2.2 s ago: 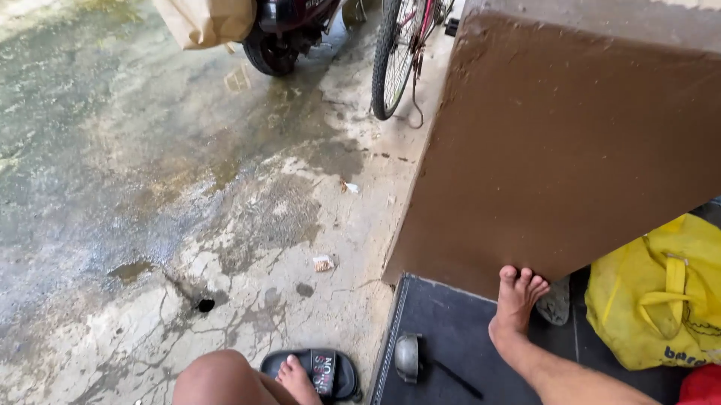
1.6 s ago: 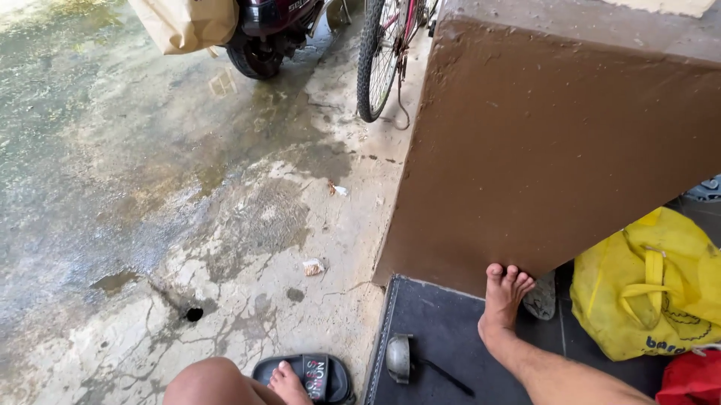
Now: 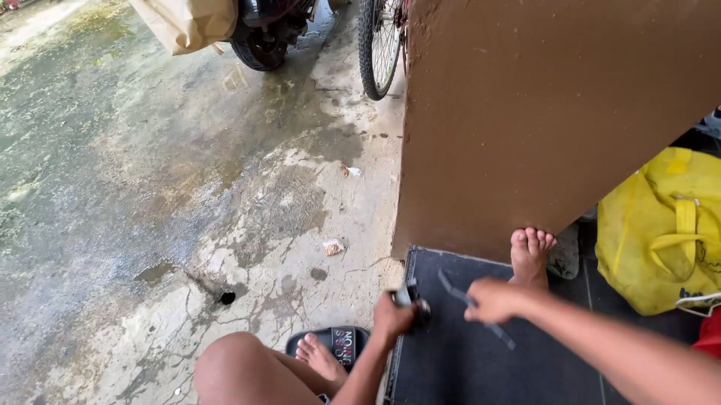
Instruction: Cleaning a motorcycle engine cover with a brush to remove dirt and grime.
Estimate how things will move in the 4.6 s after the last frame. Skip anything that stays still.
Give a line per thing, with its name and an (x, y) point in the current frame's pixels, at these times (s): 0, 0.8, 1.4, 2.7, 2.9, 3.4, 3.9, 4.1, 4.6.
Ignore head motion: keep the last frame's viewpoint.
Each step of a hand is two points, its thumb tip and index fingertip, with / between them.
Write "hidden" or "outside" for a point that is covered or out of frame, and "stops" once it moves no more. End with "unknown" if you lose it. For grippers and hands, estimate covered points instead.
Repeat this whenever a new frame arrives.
gray metal engine cover: (409, 305) (397, 206) (386, 188) (371, 200) stops
black cleaning brush: (475, 307) (439, 211) (420, 217) (432, 174) (433, 177) (429, 197) (423, 174) (423, 179) (432, 172)
left hand: (420, 306)/(401, 297) (392, 191)/(397, 180) (407, 193)/(384, 166) (397, 215)/(363, 175) (396, 217)/(361, 173) (400, 212)/(365, 175) (399, 216)/(356, 179) (400, 217)/(358, 178) (402, 218)/(366, 179)
right hand: (465, 317)/(483, 314) (467, 234)/(442, 206) (440, 226)/(419, 204) (463, 180)/(440, 166) (460, 194)/(436, 172) (456, 194)/(433, 180) (459, 188)/(433, 165) (457, 191)/(434, 168) (459, 185)/(435, 164)

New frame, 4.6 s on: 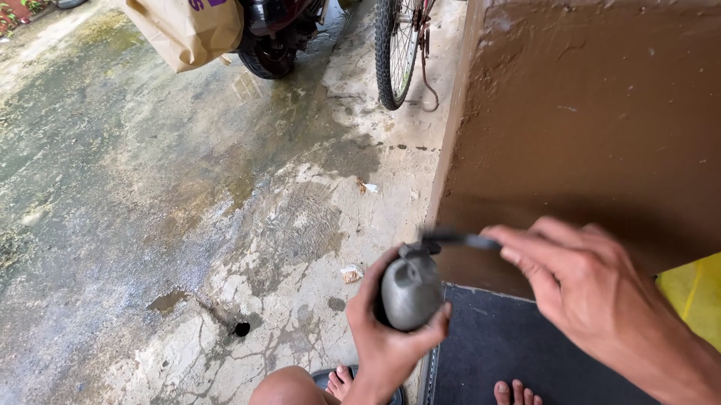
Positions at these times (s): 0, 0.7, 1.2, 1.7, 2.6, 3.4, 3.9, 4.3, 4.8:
gray metal engine cover: (411, 290) (375, 266) (372, 267) (376, 256) (377, 256) (359, 268) (348, 278) (365, 270) (350, 219)
black cleaning brush: (481, 242) (449, 270) (447, 282) (435, 284) (436, 278) (411, 277) (416, 290) (407, 276) (394, 236)
left hand: (447, 307)/(399, 251) (381, 267)/(377, 232) (373, 261)/(377, 234) (395, 248)/(386, 233) (406, 251)/(391, 231) (387, 260)/(363, 239) (367, 270)/(359, 252) (360, 251)/(368, 231) (377, 215)/(362, 195)
right hand: (518, 263)/(487, 234) (484, 287)/(467, 271) (471, 295)/(459, 282) (459, 300)/(450, 293) (451, 286)/(436, 282) (421, 286)/(407, 274) (418, 307)/(396, 276) (424, 286)/(400, 269) (401, 241)/(390, 239)

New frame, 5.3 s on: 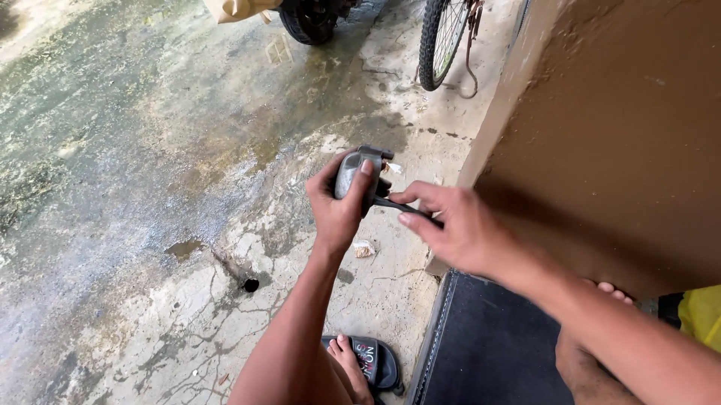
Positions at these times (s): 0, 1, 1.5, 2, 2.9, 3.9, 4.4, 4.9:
gray metal engine cover: (359, 178) (374, 178) (355, 179) (361, 187) (360, 186) (367, 180) (376, 176) (368, 178)
black cleaning brush: (399, 207) (417, 221) (408, 221) (414, 219) (414, 218) (432, 183) (418, 203) (443, 193)
left hand: (374, 162)/(371, 147) (341, 149)/(381, 140) (319, 157)/(358, 142) (327, 164)/(362, 150) (327, 168)/(362, 155) (334, 158)/(363, 145) (354, 157)/(377, 142) (348, 148)/(352, 150)
right hand: (408, 210)/(397, 204) (445, 241)/(422, 213) (431, 242)/(412, 212) (434, 239)/(415, 213) (435, 240)/(414, 219) (451, 217)/(435, 177) (448, 241)/(426, 197) (465, 212)/(446, 182)

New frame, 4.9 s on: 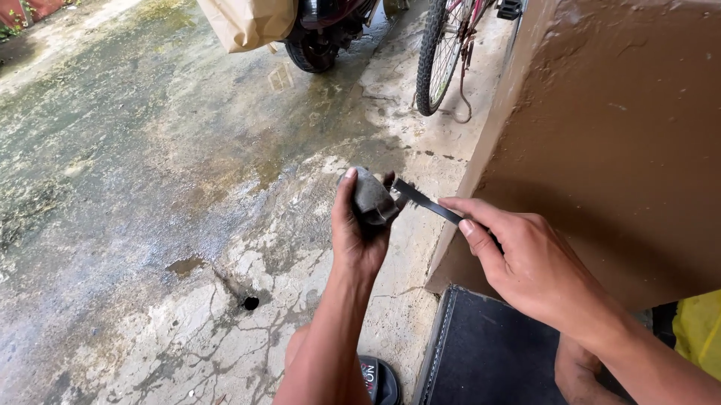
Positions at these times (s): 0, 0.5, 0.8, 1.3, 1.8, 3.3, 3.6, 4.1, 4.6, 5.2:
gray metal engine cover: (372, 198) (370, 214) (361, 215) (370, 214) (378, 208) (401, 203) (396, 203) (398, 204) (399, 204) (390, 217)
black cleaning brush: (442, 210) (416, 235) (411, 238) (416, 232) (419, 223) (445, 213) (440, 227) (443, 216) (444, 223) (446, 224)
left hand: (354, 171)/(356, 172) (348, 191)/(357, 197) (342, 195)/(346, 217) (349, 187)/(357, 203) (355, 184)/(363, 197) (425, 219)/(399, 193) (423, 215)/(394, 186) (417, 220)/(392, 190) (416, 218)/(392, 188) (366, 181)/(394, 192)
right hand: (463, 228)/(445, 201) (435, 250)/(423, 253) (441, 255)/(422, 237) (443, 235)/(431, 249) (442, 227)/(441, 241) (466, 226)/(467, 233) (467, 234)/(458, 230) (465, 228)/(465, 224) (469, 230)/(469, 224) (475, 241)/(438, 204)

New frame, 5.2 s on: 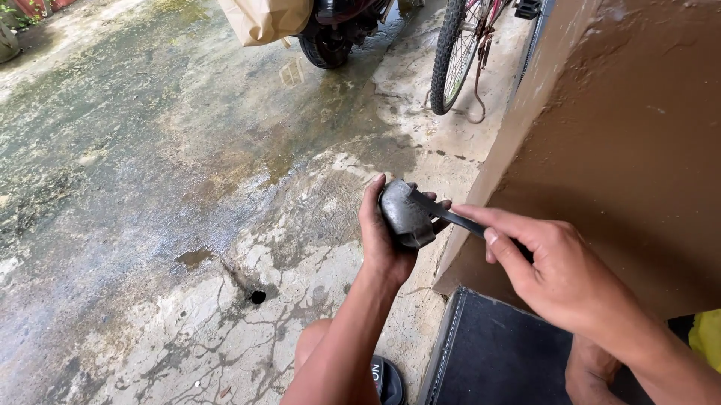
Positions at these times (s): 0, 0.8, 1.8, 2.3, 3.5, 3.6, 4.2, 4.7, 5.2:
gray metal engine cover: (406, 214) (420, 222) (412, 224) (390, 222) (391, 207) (390, 208) (414, 222) (416, 217) (430, 226)
black cleaning brush: (464, 223) (441, 213) (433, 214) (409, 211) (429, 212) (430, 215) (427, 200) (445, 216) (435, 196)
left hand: (382, 177)/(411, 188) (390, 196)/(422, 202) (374, 201)/(397, 206) (352, 201)/(381, 201) (360, 184)/(386, 179) (361, 185)/(387, 182) (379, 192)/(396, 200) (383, 191)/(402, 195) (397, 193)/(415, 202)
right hand: (494, 242)/(456, 202) (485, 248)/(450, 206) (481, 252)/(441, 212) (458, 252)/(420, 215) (470, 245)/(435, 208) (476, 249)/(438, 212) (471, 236)/(437, 203) (488, 246)/(452, 215) (487, 235)/(449, 200)

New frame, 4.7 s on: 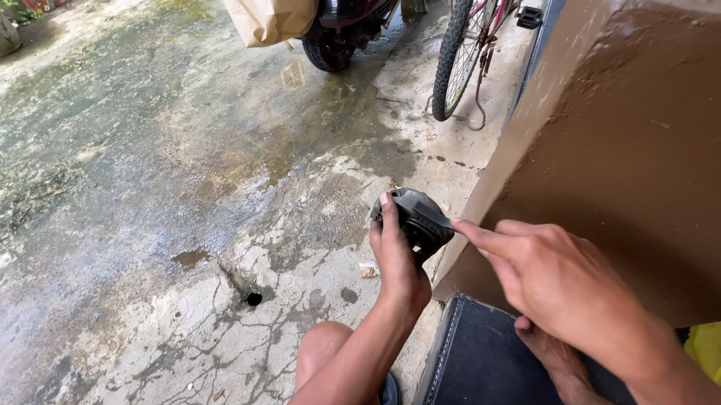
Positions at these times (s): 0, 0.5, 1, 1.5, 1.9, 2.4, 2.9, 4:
gray metal engine cover: (416, 223) (430, 233) (417, 228) (420, 231) (416, 230) (429, 242) (439, 246) (467, 298)
black cleaning brush: (445, 223) (436, 203) (452, 226) (440, 200) (440, 203) (464, 224) (466, 212) (501, 258)
left hand: (385, 196)/(403, 200) (398, 199)/(415, 207) (387, 199)/(399, 210) (389, 201)/(411, 205) (393, 188)/(410, 200) (404, 197)/(444, 203) (417, 199)/(454, 209) (447, 222)/(516, 275)
right hand: (487, 254)/(452, 222) (487, 243)/(450, 207) (515, 270)/(463, 231) (474, 233)/(449, 197) (473, 239)/(448, 198) (500, 261)/(469, 220) (516, 261)/(481, 220) (557, 297)/(515, 253)

